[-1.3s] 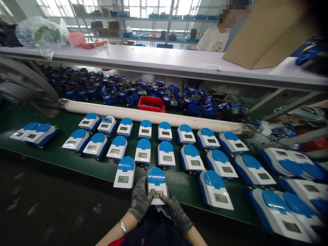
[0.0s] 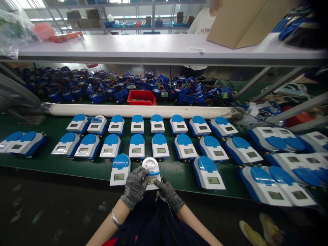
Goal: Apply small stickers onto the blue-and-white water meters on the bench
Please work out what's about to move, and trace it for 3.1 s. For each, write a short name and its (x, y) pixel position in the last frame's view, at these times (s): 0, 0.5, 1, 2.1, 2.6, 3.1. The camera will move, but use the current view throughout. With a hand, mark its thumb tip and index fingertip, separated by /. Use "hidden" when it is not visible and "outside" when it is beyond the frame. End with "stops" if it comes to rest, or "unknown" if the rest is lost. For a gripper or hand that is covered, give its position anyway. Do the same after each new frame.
blue-and-white water meter: (263, 186) (263, 186) (263, 186) (263, 186) (269, 188) (286, 216)
sticker sheet: hidden (163, 194) (178, 194) (246, 231) (264, 215) outside
left hand: (145, 175)/(149, 172) (145, 173)/(149, 171) (145, 167)/(147, 162) (183, 187)/(187, 183) (193, 189)/(194, 184) (183, 185)/(184, 184)
right hand: (156, 180)/(152, 178) (157, 179)/(154, 179) (177, 173)/(169, 174) (252, 206)/(241, 207) (282, 198)/(270, 198) (298, 232)/(275, 223)

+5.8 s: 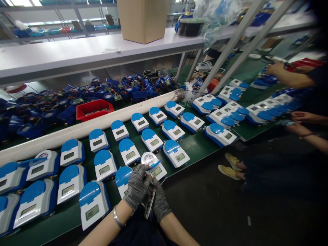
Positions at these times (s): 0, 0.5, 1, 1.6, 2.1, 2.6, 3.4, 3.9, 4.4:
sticker sheet: hidden hidden (157, 202) (174, 196) (177, 192) (181, 190) (191, 188) (240, 170) (236, 156)
left hand: (148, 174)/(150, 168) (148, 174)/(149, 168) (147, 174)/(148, 168) (143, 171)/(145, 166) (143, 172)/(145, 167) (146, 170)/(146, 165) (172, 182)/(172, 170) (189, 193)/(185, 185) (214, 167)/(203, 162)

